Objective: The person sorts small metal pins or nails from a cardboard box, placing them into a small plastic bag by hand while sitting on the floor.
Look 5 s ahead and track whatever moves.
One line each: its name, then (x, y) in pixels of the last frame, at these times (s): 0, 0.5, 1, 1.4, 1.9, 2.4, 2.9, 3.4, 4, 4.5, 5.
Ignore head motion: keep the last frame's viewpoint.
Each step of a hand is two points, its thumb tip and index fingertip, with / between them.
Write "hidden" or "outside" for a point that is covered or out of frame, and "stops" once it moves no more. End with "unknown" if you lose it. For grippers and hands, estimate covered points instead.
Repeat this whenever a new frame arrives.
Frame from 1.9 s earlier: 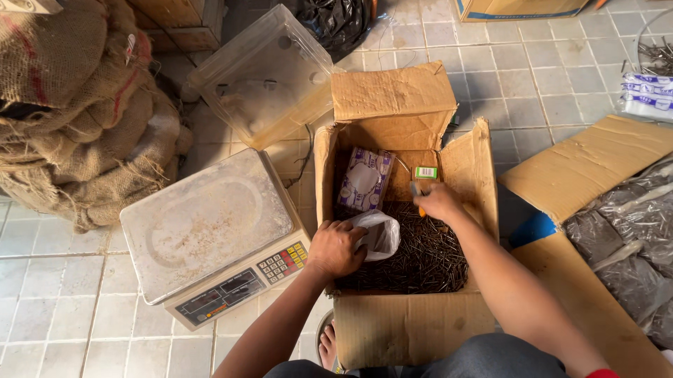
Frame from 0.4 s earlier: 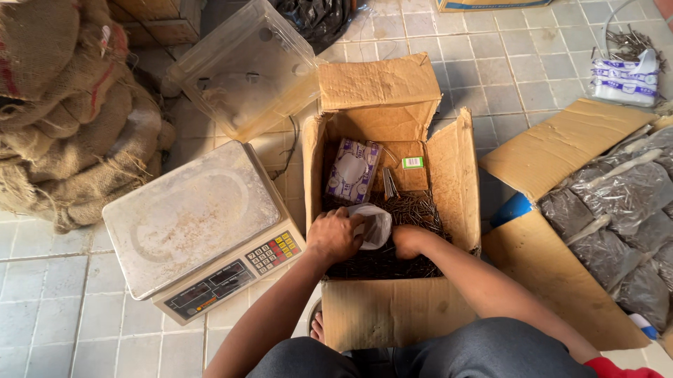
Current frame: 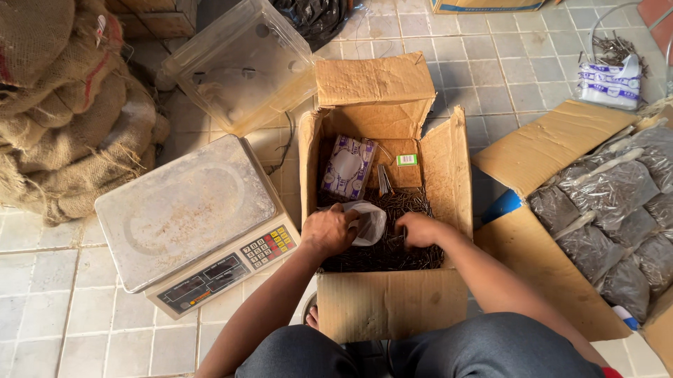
small clear plastic bag: (365, 224) (370, 220) (373, 224) (374, 228) (376, 224) (381, 213) (389, 179) (383, 159) (387, 195) (378, 228) (376, 236)
handful of metal nails: hidden (409, 210) (381, 216) (378, 220) hidden hidden hidden hidden hidden hidden hidden
left hand: (356, 232)/(356, 220) (360, 231)/(358, 214) (375, 230)/(369, 207) (378, 237)/(377, 214) (368, 228)/(375, 218) (367, 211)/(378, 200) (377, 174)/(379, 159) (368, 137)/(377, 129) (376, 202)/(370, 188) (364, 237)/(367, 224) (365, 238)/(366, 231)
right hand: (408, 247)/(399, 235) (417, 219)/(414, 203) (388, 237)/(379, 224) (371, 242)/(374, 209) (396, 221)/(385, 218) (391, 168)/(379, 172) (415, 177)/(411, 171) (410, 150)/(410, 149) (393, 190)/(393, 188) (399, 242)/(409, 226) (395, 254)/(406, 228)

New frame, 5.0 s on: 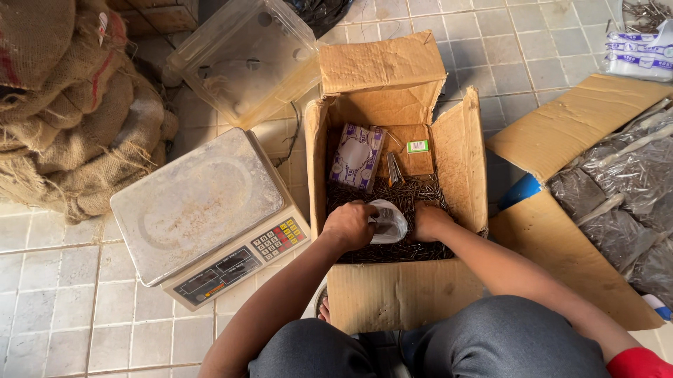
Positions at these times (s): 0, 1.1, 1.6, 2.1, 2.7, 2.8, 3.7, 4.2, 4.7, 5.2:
small clear plastic bag: (386, 222) (392, 222) (394, 213) (383, 212) (376, 214) (378, 215) (390, 231) (380, 218) (373, 213) (380, 212)
handful of metal nails: hidden hidden (433, 201) (395, 205) (381, 198) hidden hidden hidden hidden hidden
left hand: (375, 224)/(376, 217) (377, 223)/(385, 214) (381, 218)/(387, 203) (380, 222)/(379, 201) (371, 225)/(371, 204) (375, 226)/(374, 205) (380, 242)/(381, 219) (363, 219)/(367, 214) (352, 217)/(359, 210) (355, 219)/(363, 208)
right hand: (407, 239)/(418, 213) (413, 241)/(412, 230) (431, 211)/(429, 200) (392, 212)/(390, 198) (387, 204)/(372, 196) (383, 204)/(373, 197) (386, 214)/(394, 214) (396, 222)/(391, 222) (391, 217)/(380, 209) (396, 229)/(400, 210)

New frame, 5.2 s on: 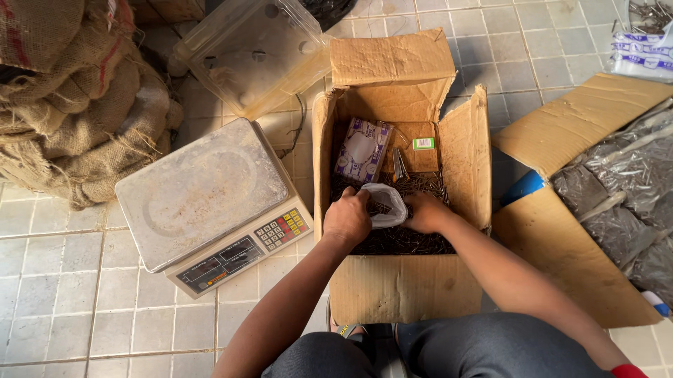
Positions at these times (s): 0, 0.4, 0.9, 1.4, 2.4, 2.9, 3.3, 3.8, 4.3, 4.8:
handful of metal nails: hidden hidden hidden hidden (431, 205) (418, 199) (386, 198) (378, 203) hidden hidden
left hand: (358, 212)/(366, 201) (364, 213)/(370, 201) (369, 212)/(373, 199) (371, 218)/(374, 202) (372, 220)/(370, 197) (375, 222)/(372, 198) (376, 222)/(372, 196) (374, 224)/(373, 197) (369, 221)/(371, 198) (367, 211)/(365, 196)
right hand: (398, 223)/(403, 204) (390, 242)/(392, 219) (390, 243)/(397, 218) (400, 247)/(405, 235) (425, 214)/(424, 202) (422, 205)/(416, 190) (385, 204)/(384, 193) (373, 212)/(368, 199) (394, 200)/(393, 197) (428, 214)/(425, 194)

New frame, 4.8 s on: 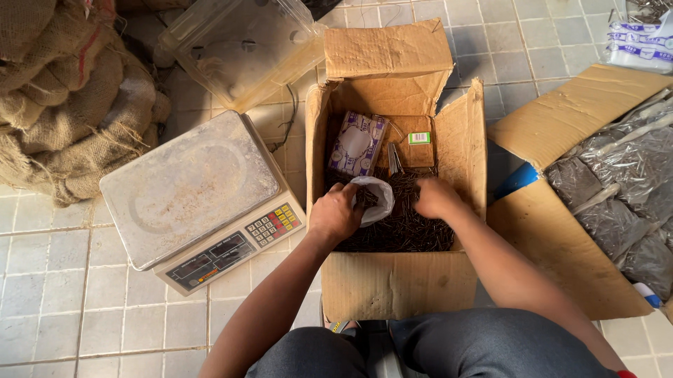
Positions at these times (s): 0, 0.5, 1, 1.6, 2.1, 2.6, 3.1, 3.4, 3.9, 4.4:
left hand: (359, 207)/(358, 192) (363, 214)/(361, 199) (361, 214)/(360, 198) (362, 215)/(362, 198) (370, 211)/(365, 191) (367, 212)/(363, 192) (365, 208)/(367, 190) (362, 201)/(362, 184) (365, 205)/(364, 178) (370, 212)/(368, 179)
right hand: (421, 209)/(419, 189) (422, 241)/(423, 201) (429, 246)/(417, 208) (424, 234)/(421, 204) (424, 228)/(420, 210) (426, 229)/(414, 215) (423, 220)/(416, 200) (413, 226)/(412, 209) (428, 210)/(425, 197) (423, 201)/(416, 186)

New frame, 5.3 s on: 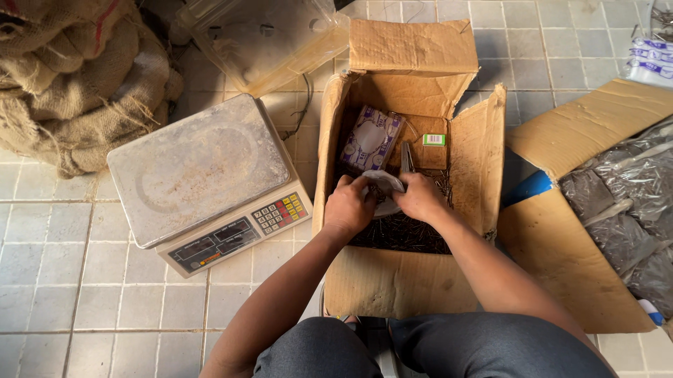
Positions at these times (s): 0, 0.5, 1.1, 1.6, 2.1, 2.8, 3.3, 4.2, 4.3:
handful of metal nails: hidden hidden hidden hidden (424, 210) (430, 191) hidden hidden hidden
left hand: (371, 195)/(372, 185) (365, 202)/(367, 194) (374, 205)/(376, 194) (376, 208)/(377, 195) (375, 205)/(377, 193) (377, 201)/(379, 185) (370, 196)/(374, 179) (365, 192)/(367, 178) (365, 193)/(367, 179)
right hand: (391, 196)/(393, 191) (415, 215)/(417, 206) (418, 234)/(407, 212) (420, 231)/(412, 216) (418, 223)/(414, 208) (427, 199)/(424, 186) (381, 210)/(373, 193) (388, 228)/(393, 207) (389, 231)/(396, 208)

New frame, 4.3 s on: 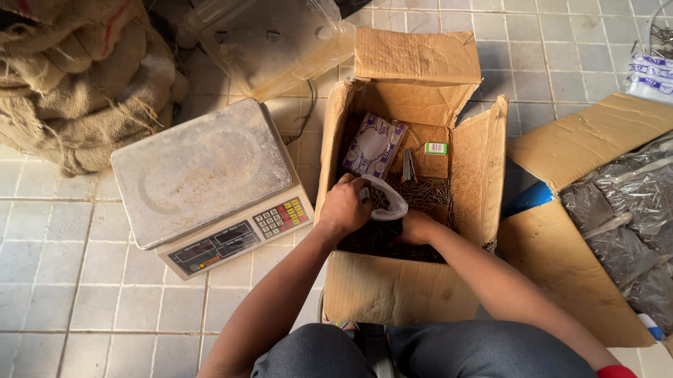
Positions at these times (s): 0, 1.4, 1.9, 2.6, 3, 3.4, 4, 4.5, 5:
handful of metal nails: hidden (430, 212) (404, 195) (377, 192) hidden hidden hidden hidden hidden
left hand: (367, 200)/(369, 186) (372, 207)/(376, 187) (372, 211)/(378, 187) (371, 206)/(372, 185) (370, 201)/(372, 186) (358, 191)/(359, 176) (365, 195)/(364, 180) (367, 199)/(365, 182) (357, 199)/(360, 179)
right hand: (390, 238)/(397, 215) (425, 221)/(423, 210) (405, 204)/(401, 190) (383, 199)/(375, 188) (421, 208)/(418, 204) (384, 239)/(378, 213) (376, 246)/(370, 225) (386, 242)/(380, 229) (405, 222)/(403, 212)

